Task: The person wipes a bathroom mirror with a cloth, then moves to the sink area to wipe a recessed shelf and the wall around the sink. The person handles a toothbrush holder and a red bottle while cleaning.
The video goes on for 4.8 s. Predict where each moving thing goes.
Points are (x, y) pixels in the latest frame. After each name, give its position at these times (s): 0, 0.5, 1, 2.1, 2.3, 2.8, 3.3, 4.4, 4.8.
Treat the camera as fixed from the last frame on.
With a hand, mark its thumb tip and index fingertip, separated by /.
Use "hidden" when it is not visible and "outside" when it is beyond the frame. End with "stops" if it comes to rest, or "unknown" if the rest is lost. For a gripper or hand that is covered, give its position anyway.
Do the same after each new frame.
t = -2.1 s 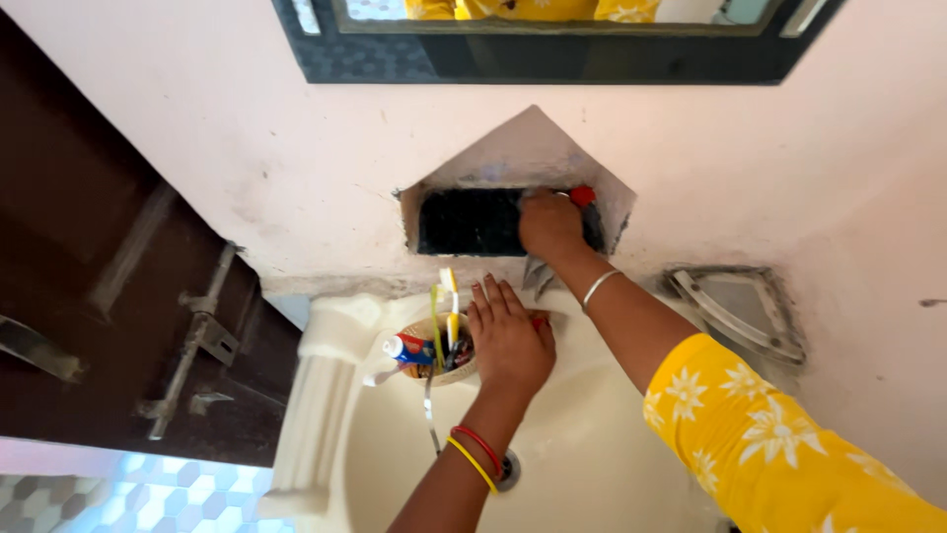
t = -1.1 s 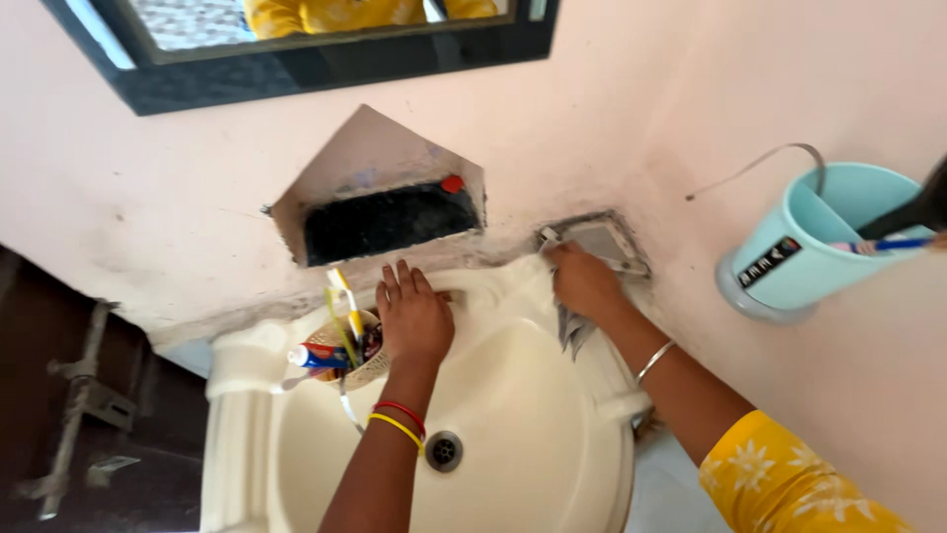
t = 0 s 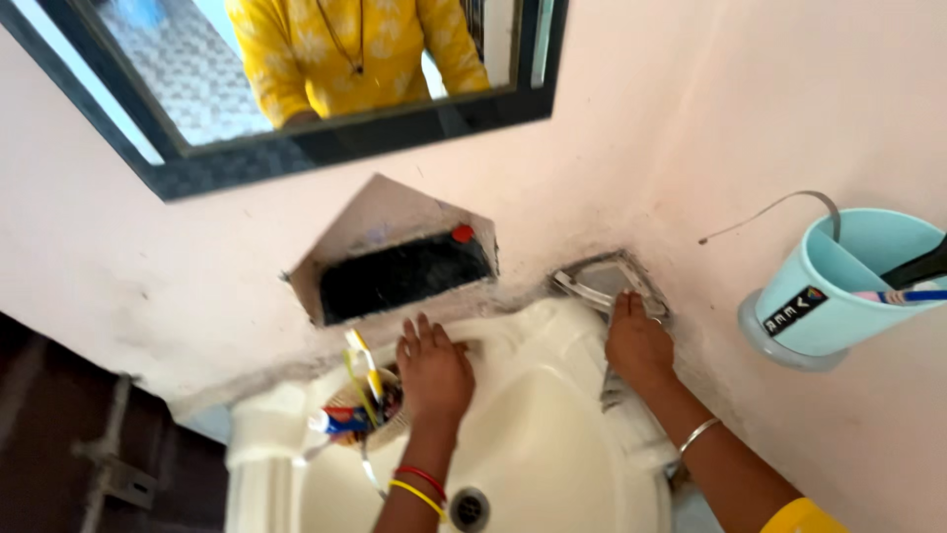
grey cleaning cloth: (613, 385) (597, 373) (569, 373) (655, 356) (641, 339) (631, 328) (634, 323) (641, 307) (641, 305)
left hand: (457, 347)/(432, 324) (459, 352)/(439, 325) (461, 353)/(441, 326) (462, 357)/(443, 335) (462, 358)/(444, 336) stops
right hand: (618, 326)/(624, 292) (605, 316)/(602, 288) (575, 327)/(584, 292) (642, 301)/(623, 282) (587, 288)/(592, 282) (587, 287)/(577, 283) (578, 286)/(564, 277) (612, 293)/(600, 297) (603, 293)/(603, 294)

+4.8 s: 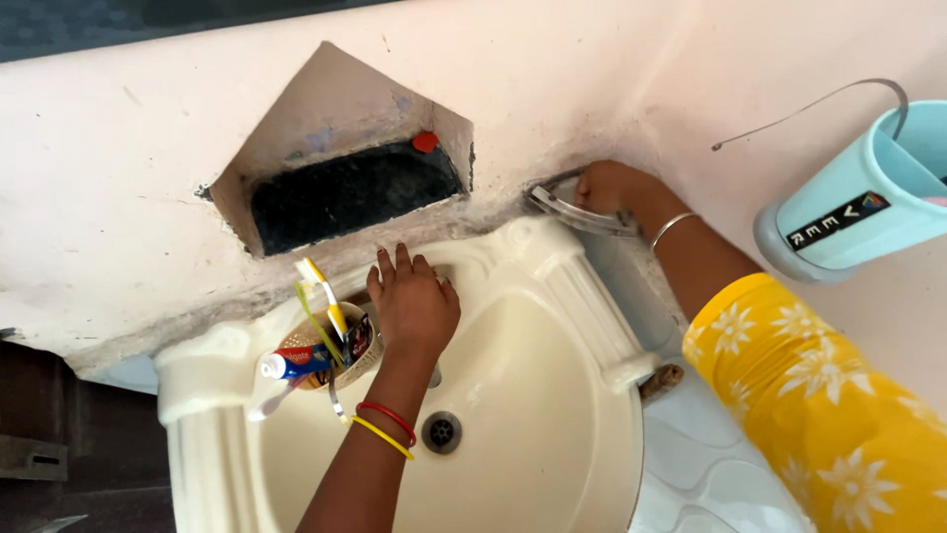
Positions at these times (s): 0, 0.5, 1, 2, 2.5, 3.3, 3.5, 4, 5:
grey cleaning cloth: (626, 222) (628, 232) (610, 241) (630, 252) (615, 260) (599, 245) (606, 241) (565, 300) (550, 287)
right hand: (587, 209)/(585, 210) (579, 208)/(575, 206) (567, 200)/(558, 198) (608, 202)/(605, 197) (588, 206)/(561, 202) (604, 201)/(599, 197) (613, 198)/(608, 198) (584, 228)/(594, 214) (559, 222)/(562, 211)

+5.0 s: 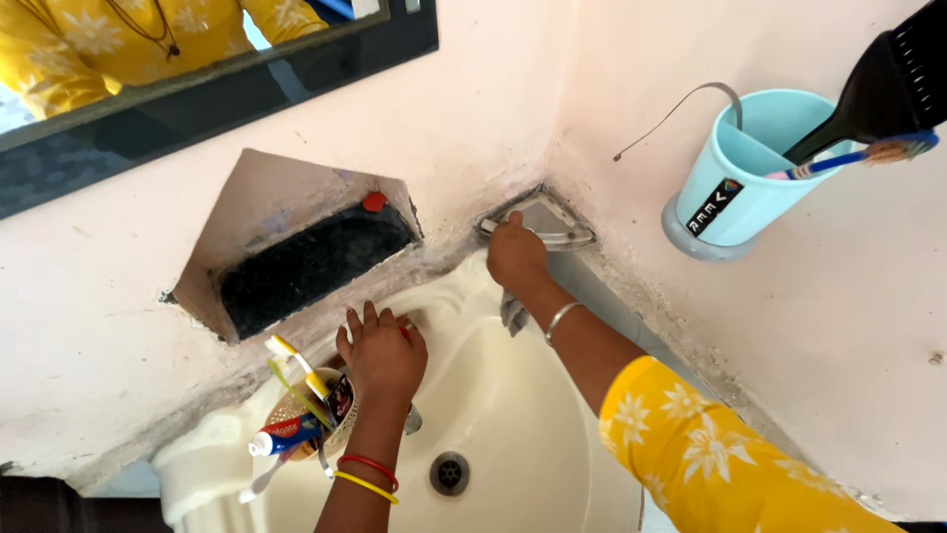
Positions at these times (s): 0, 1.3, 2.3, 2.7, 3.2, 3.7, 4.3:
grey cleaning cloth: (512, 312) (576, 325) (534, 323) (517, 315) (585, 321) (590, 323) (580, 347)
right hand: (504, 252)/(506, 241) (571, 258)/(565, 237) (536, 251)/(542, 240) (507, 248)/(507, 232) (589, 252)/(578, 225) (585, 253)/(572, 232) (575, 277)/(562, 257)

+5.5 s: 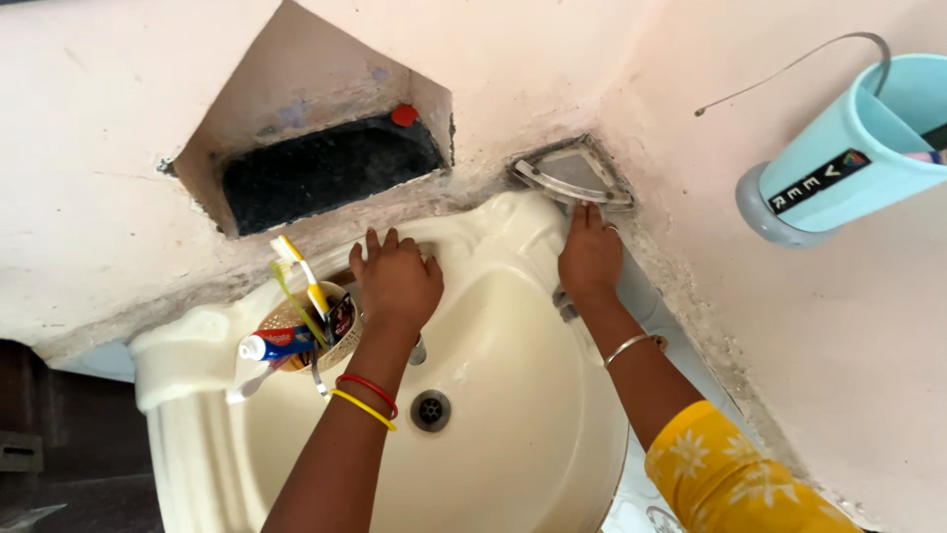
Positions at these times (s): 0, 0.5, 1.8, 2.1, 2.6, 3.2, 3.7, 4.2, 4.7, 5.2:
grey cleaning cloth: (564, 303) (555, 293) (611, 291) (572, 288) (507, 258) (562, 288) (560, 283) (560, 283) (608, 286) (543, 271)
right hand: (580, 244)/(584, 205) (564, 230)/(558, 193) (633, 217)/(622, 196) (593, 227)/(601, 190) (513, 193)/(513, 154) (560, 225)/(545, 191) (560, 224)/(535, 190) (561, 220)/(539, 191) (623, 221)/(606, 212) (567, 208)/(572, 188)

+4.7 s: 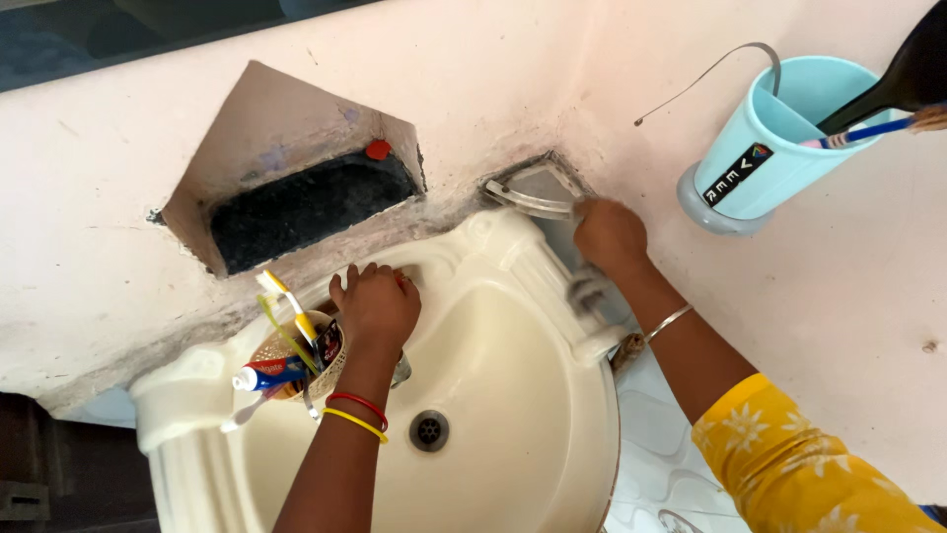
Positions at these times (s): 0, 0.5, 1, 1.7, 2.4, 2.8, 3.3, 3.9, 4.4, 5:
grey cleaning cloth: (586, 290) (524, 282) (487, 264) (605, 278) (505, 268) (566, 286) (554, 287) (535, 280) (583, 256) (582, 239)
right hand: (591, 227)/(576, 221) (539, 220)/(542, 201) (490, 205)/(498, 186) (588, 216)/(580, 206) (501, 210)/(504, 190) (558, 219)/(549, 197) (558, 227)/(564, 206) (531, 217)/(524, 193) (580, 198)/(571, 165) (560, 188)/(538, 183)

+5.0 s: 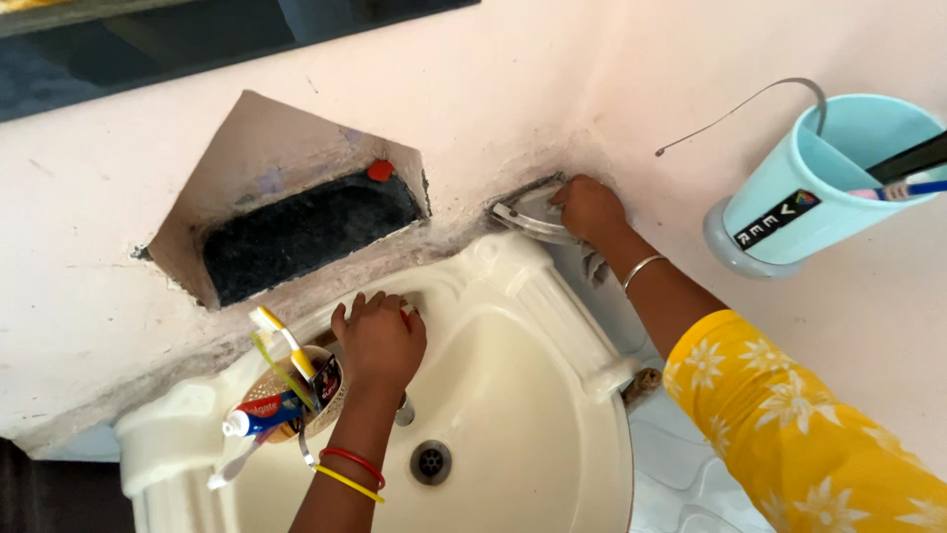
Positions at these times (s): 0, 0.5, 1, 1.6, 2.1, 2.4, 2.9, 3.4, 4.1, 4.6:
grey cleaning cloth: (595, 265) (585, 264) (568, 263) (593, 252) (581, 251) (633, 204) (574, 258) (563, 260) (548, 262) hidden
right hand: (573, 210)/(550, 204) (557, 198)/(545, 191) (542, 203)/(530, 200) (579, 212)/(578, 214) (538, 216)/(530, 219) (580, 217)/(580, 217) (532, 212)/(517, 211) (577, 221)/(577, 223) (526, 201)/(516, 193) (573, 206)/(573, 209)

